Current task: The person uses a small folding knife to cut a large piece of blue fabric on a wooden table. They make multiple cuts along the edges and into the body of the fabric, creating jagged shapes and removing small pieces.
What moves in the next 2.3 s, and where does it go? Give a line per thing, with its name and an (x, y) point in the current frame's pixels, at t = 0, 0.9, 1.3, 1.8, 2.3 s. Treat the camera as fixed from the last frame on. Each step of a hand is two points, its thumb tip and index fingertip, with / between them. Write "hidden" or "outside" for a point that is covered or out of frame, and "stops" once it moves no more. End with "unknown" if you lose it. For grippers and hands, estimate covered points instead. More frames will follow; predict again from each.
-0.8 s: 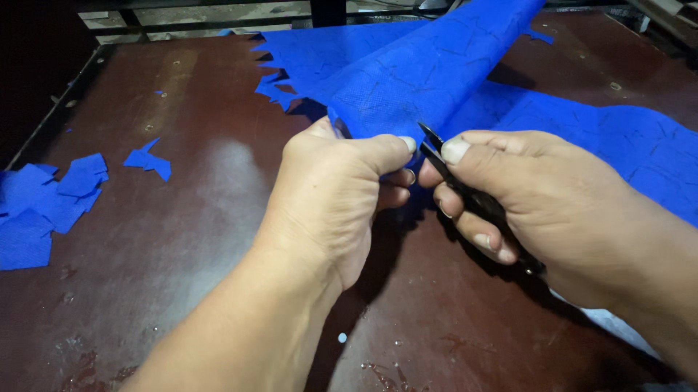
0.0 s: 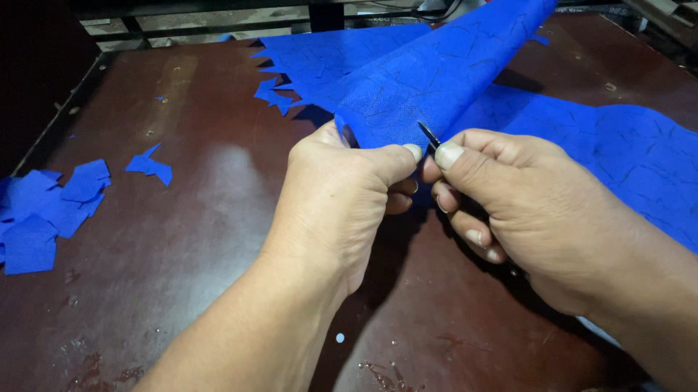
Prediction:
small black cutting tool: (434, 142) (429, 127) (430, 124) (474, 197) (529, 10)
left hand: (415, 157)/(402, 143) (419, 165)/(400, 150) (427, 161)/(406, 149) (427, 162)/(413, 148) (405, 161)/(398, 157)
right hand: (440, 145)/(427, 177) (434, 136)/(439, 177) (435, 132)/(440, 172) (450, 144)/(449, 194) (539, 29)/(515, 45)

